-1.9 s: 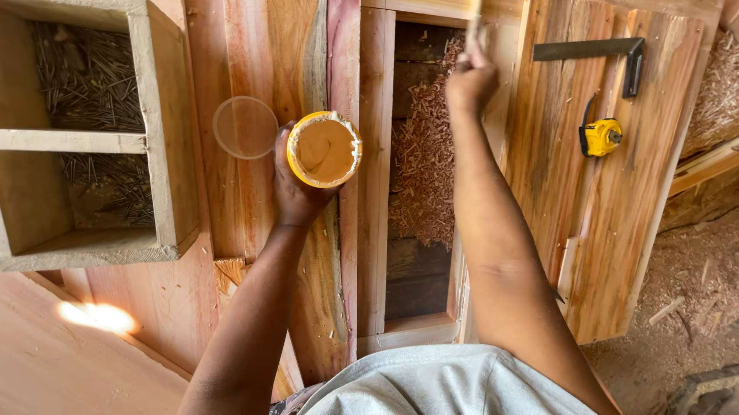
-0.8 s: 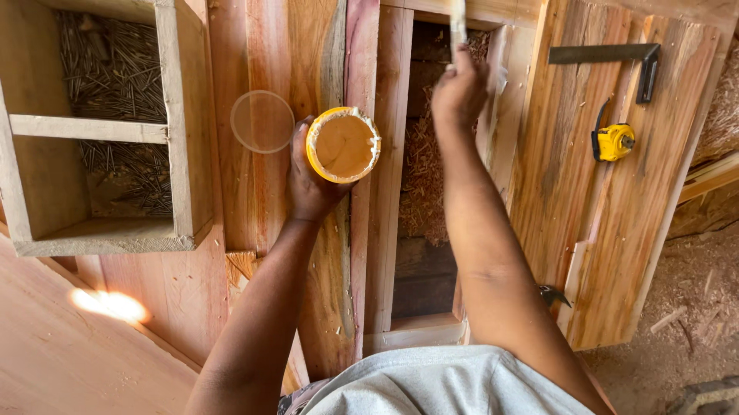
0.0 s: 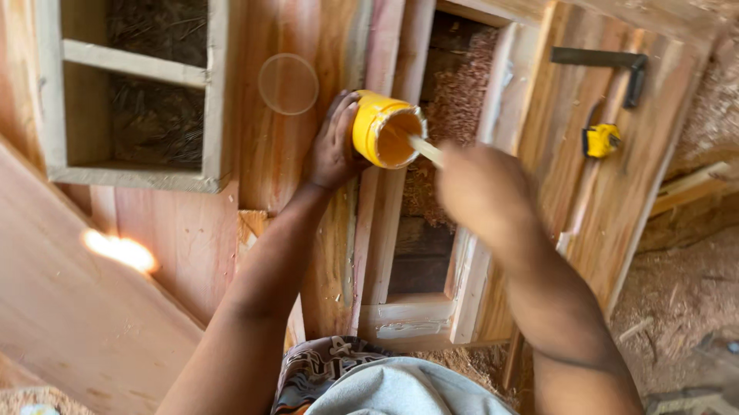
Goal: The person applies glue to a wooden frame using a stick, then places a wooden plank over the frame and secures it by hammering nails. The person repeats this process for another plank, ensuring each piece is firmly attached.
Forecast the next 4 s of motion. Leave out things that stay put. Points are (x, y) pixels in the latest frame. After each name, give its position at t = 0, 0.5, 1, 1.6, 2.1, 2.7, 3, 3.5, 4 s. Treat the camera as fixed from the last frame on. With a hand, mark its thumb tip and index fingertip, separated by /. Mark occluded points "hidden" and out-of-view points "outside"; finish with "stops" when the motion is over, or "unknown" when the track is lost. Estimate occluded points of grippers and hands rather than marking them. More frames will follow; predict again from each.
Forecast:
yellow glue jar: (386, 130) (378, 116) (362, 116) (363, 119) (363, 118) (392, 163) (380, 225) (320, 211) (305, 227)
wooden glue stick: (425, 149) (447, 161) (509, 43) (467, 35) (511, 41) (440, 207) (419, 283) (411, 294) (377, 313)
left hand: (382, 149)/(353, 104) (379, 144)/(342, 97) (374, 141)/(330, 96) (376, 144)/(331, 96) (375, 143)/(331, 95) (381, 180)/(367, 135) (366, 238)/(357, 203) (334, 225)/(294, 194) (329, 233)/(294, 200)
right hand: (453, 168)/(454, 173) (486, 185)/(473, 182) (502, 77)/(508, 65) (459, 65)/(465, 56) (494, 63)/(497, 59) (456, 230)/(448, 217) (436, 298)/(424, 291) (429, 339)/(425, 327) (380, 350)/(389, 338)

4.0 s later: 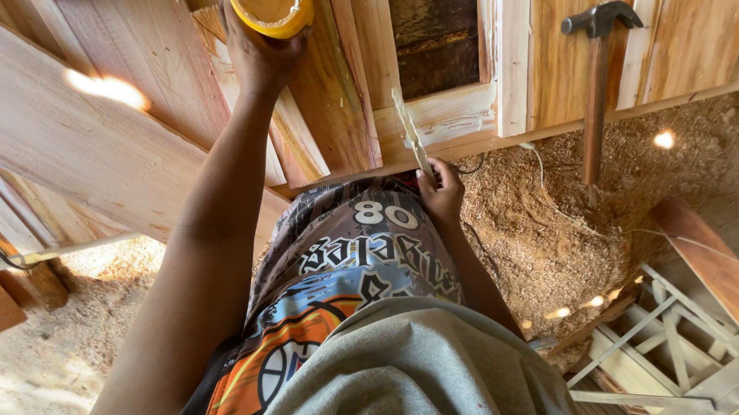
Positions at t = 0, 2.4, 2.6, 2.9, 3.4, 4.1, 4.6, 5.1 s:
yellow glue jar: (271, 14) (289, 29) (286, 22) (288, 21) (285, 19) (281, 15) (279, 22) (285, 18)
wooden glue stick: (411, 134) (452, 31) (451, 2) (453, 3) (461, 87) (445, 28) outside outside
left hand: (307, 23)/outside (312, 41)/(261, 8) (310, 39)/outside (308, 36)/outside unknown
right hand: (424, 172)/(432, 158) (493, 26)/(495, 13) outside outside (500, 73)/(501, 71) outside outside outside

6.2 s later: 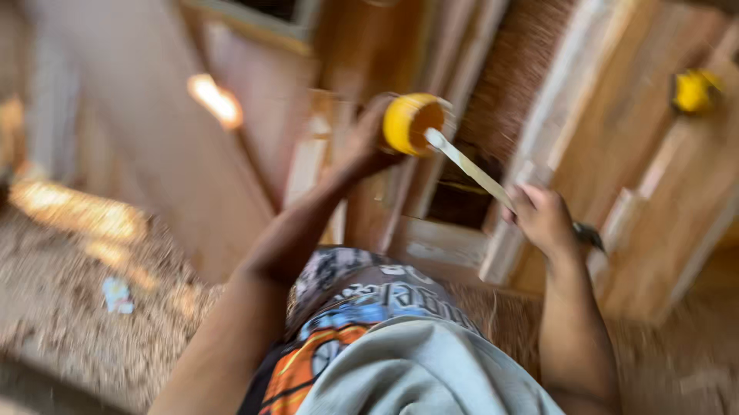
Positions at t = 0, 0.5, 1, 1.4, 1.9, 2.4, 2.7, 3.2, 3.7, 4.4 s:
yellow glue jar: (415, 123) (380, 85) (387, 76) (381, 75) (390, 80) stops
wooden glue stick: (469, 168) (491, 98) (484, 106) (479, 112) (473, 137) (464, 178) (461, 185) (492, 90) (529, 29) (539, 26)
left hand: (410, 145)/(394, 103) (395, 115)/(361, 69) (391, 96)/(363, 52) (392, 108)/(358, 50) (400, 110)/(369, 60) (399, 117)/(365, 69) stops
right hand: (516, 192)/(513, 207) (515, 124)/(507, 130) unknown

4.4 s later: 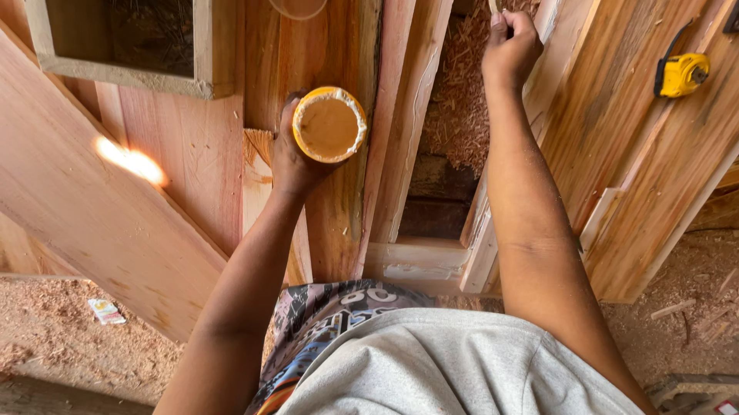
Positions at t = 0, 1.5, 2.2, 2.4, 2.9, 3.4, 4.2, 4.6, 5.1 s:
yellow glue jar: (329, 124) (338, 137) (298, 105) stops
wooden glue stick: (493, 7) (331, 101) stops
wide pinkish wooden plank: (87, 190) (87, 190) (144, 206) (147, 226) (87, 208) (355, 206) (453, 180) (430, 194) (407, 205)
left hand: (352, 144)/(298, 102) (361, 159)/(317, 117) (124, 267)/(100, 278) (131, 278)/(152, 286) (153, 304)/(180, 295) (281, 276)/(286, 280) (390, 247)/(383, 251) (391, 233)/(380, 225) (381, 238)/(368, 203)
right hand: outside/(499, 7) (340, 308)/(350, 288) (299, 295)/(294, 274) (246, 284)/(253, 257) (233, 332)/(255, 313) (396, 332)/(394, 331) (468, 279)/(464, 287) (443, 286)/(464, 264) (421, 286)/(453, 272)

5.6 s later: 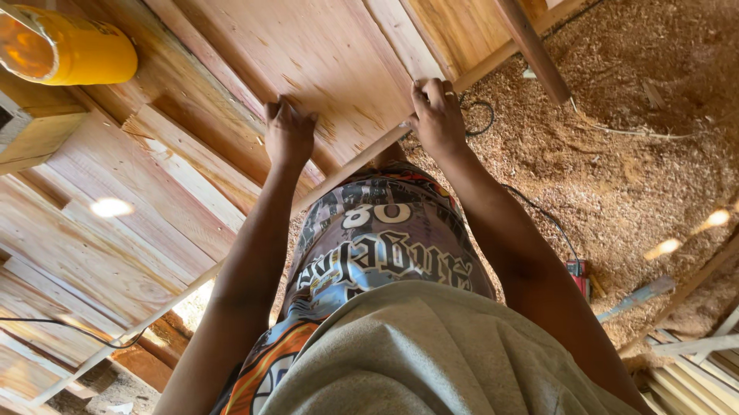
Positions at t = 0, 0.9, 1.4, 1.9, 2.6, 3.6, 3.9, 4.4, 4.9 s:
wide pinkish wooden plank: (318, 63) (317, 73) (323, 80) (301, 59) (294, 11) (165, 8) stops
claw hammer with wooden handle: (533, 52) (529, 38) (466, 88) (404, 114) (402, 182) (452, 122) (463, 124) (454, 145) (464, 112)
left hand: (317, 116)/(283, 95) (319, 121)/(286, 96) (322, 123)/(286, 99) (325, 136)/(288, 103) (330, 170)/(278, 120) (30, 84)/(16, 77) outside outside (207, 162)/(201, 152)
right hand: (406, 120)/(413, 85) (528, 55)/(561, 31) (458, 144)/(473, 134) (416, 151)/(421, 117) (417, 205)/(425, 179) (441, 163)/(454, 174) (445, 164)/(457, 171) (437, 172)/(447, 178) (456, 146)/(466, 156)

